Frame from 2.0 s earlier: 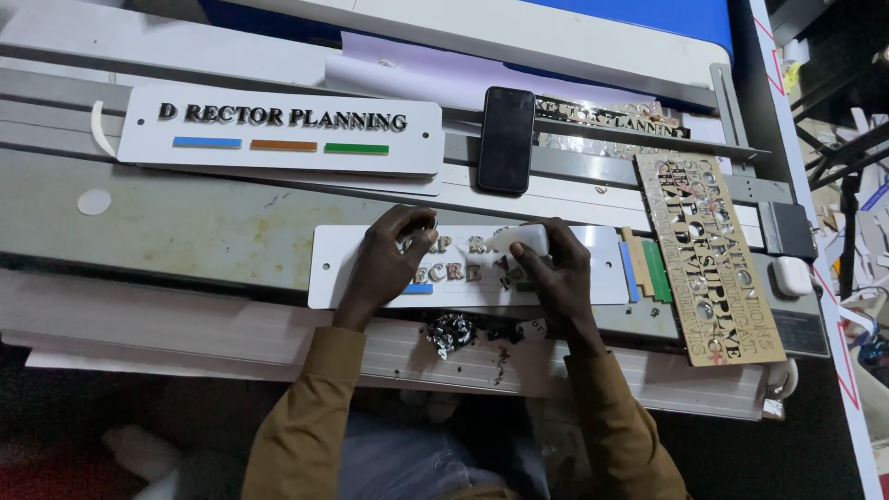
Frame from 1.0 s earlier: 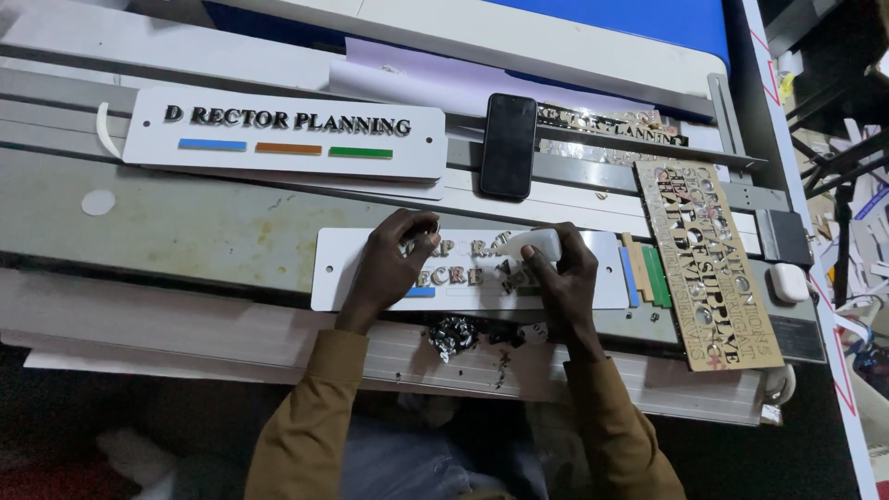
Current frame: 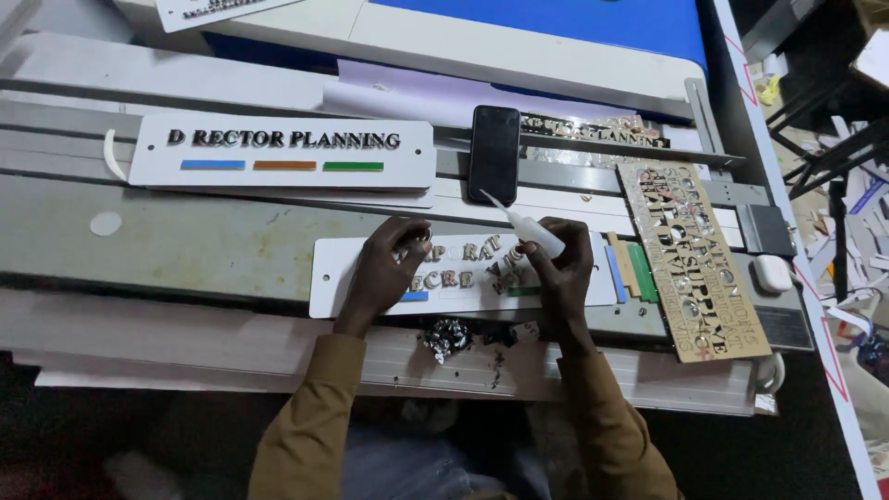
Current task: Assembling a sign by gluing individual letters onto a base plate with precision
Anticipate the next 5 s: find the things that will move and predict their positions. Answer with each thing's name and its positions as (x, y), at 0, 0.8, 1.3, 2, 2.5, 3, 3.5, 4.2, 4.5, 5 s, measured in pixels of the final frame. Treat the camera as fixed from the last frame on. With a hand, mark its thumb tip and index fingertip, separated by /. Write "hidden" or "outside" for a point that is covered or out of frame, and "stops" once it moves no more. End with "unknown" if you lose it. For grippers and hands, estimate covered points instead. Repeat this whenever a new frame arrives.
small white glue bottle: (535, 233) (557, 208) stops
metallic letter O: (425, 233) (429, 243) (451, 251) (458, 253) (454, 248) stops
left hand: (429, 242)/(429, 224) (439, 249)/(432, 232) (457, 257)/(454, 238) (455, 266)/(454, 242) (438, 248)/(443, 243) (439, 259)/(446, 249) (445, 256)/(448, 249) stops
right hand: (525, 240)/(546, 227) (573, 226)/(611, 196) (459, 264)/(453, 249) (465, 267)/(455, 250) (470, 255)/(463, 240) (462, 261)/(458, 246) (464, 260)/(453, 246) (466, 263)/(457, 249) stops

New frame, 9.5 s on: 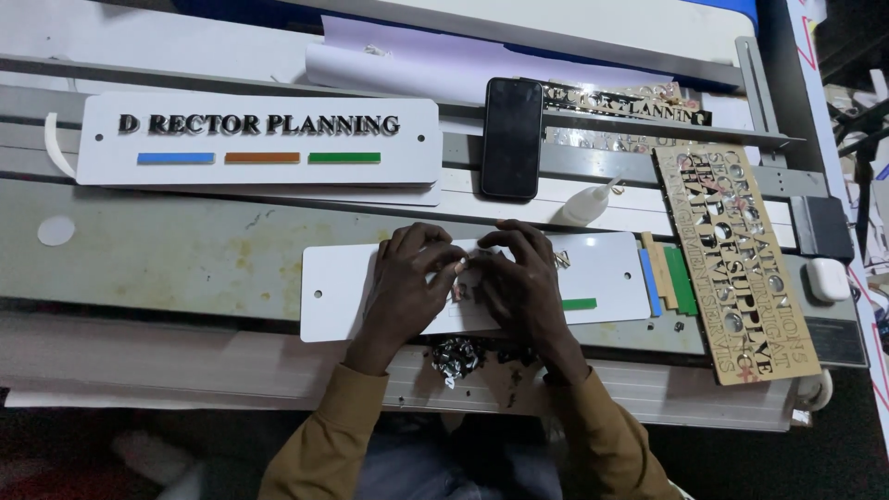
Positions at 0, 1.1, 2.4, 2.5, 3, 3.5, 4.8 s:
left hand: (461, 265)/(461, 259) (456, 264)/(462, 257) (456, 266)/(462, 259) (458, 268)/(458, 260) (457, 261)/(457, 255) (454, 258)/(456, 256) (438, 287)/(464, 263)

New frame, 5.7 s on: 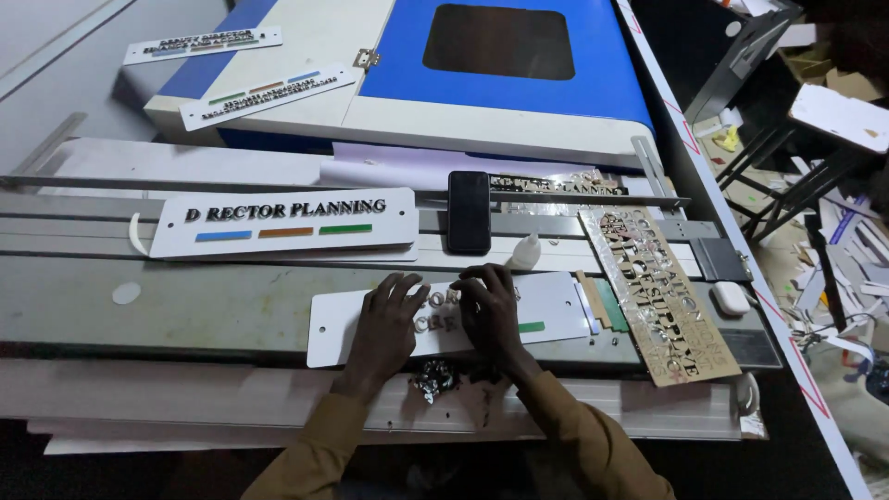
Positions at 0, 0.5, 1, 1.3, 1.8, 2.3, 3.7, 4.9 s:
small white glue bottle: (525, 253) (525, 253) (525, 253) (525, 253) (525, 253) (530, 249) (506, 279) (502, 279)
metallic letter R: (454, 296) (454, 296) (455, 291) (456, 288) (457, 282) (412, 277) (392, 268) (394, 272)
left hand: (403, 321)/(428, 291) (405, 325)/(429, 308) (448, 302)/(449, 291) (449, 301)/(450, 291) (456, 288)/(462, 277) (413, 281)/(413, 269) (389, 275)/(392, 266) (391, 277)/(392, 268)
right hand: (469, 289)/(454, 289) (473, 285)/(459, 283) (525, 273)/(523, 261) (557, 255)/(559, 241) (573, 253)/(571, 245) (522, 251)/(535, 230) (498, 284)/(503, 271) (494, 285)/(500, 273)

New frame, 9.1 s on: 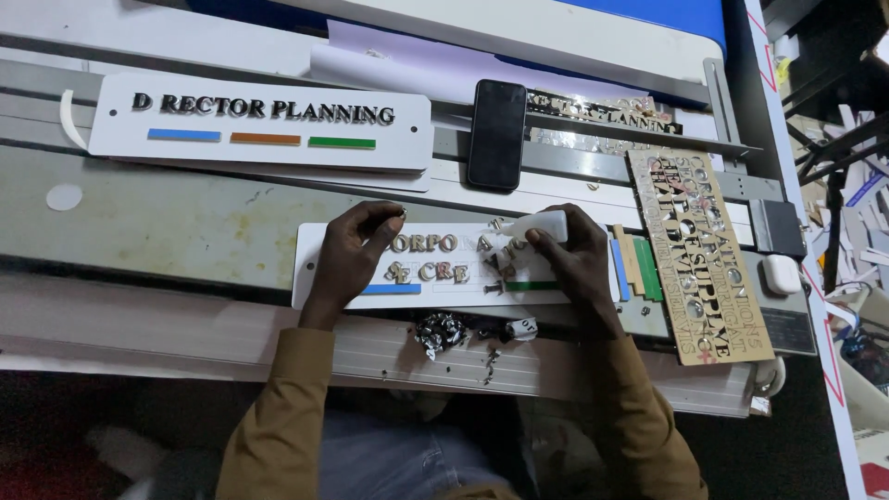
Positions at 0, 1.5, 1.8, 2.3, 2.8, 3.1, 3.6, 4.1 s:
small white glue bottle: (536, 228) (579, 194) (572, 197) stops
metallic letter R: (401, 214) (406, 221) (407, 222) (464, 235) (469, 237) (466, 234) stops
left hand: (398, 223)/(400, 209) (406, 232)/(402, 212) (415, 234)/(407, 212) (463, 249)/(467, 215) (466, 249)/(472, 210) (463, 249)/(468, 211) (455, 242)/(455, 237) (454, 250)/(460, 235)
right hand: (530, 232)/(540, 217) (557, 200)/(578, 178) (584, 218)/(621, 184) (481, 249)/(468, 224) (481, 252)/(473, 235) stops

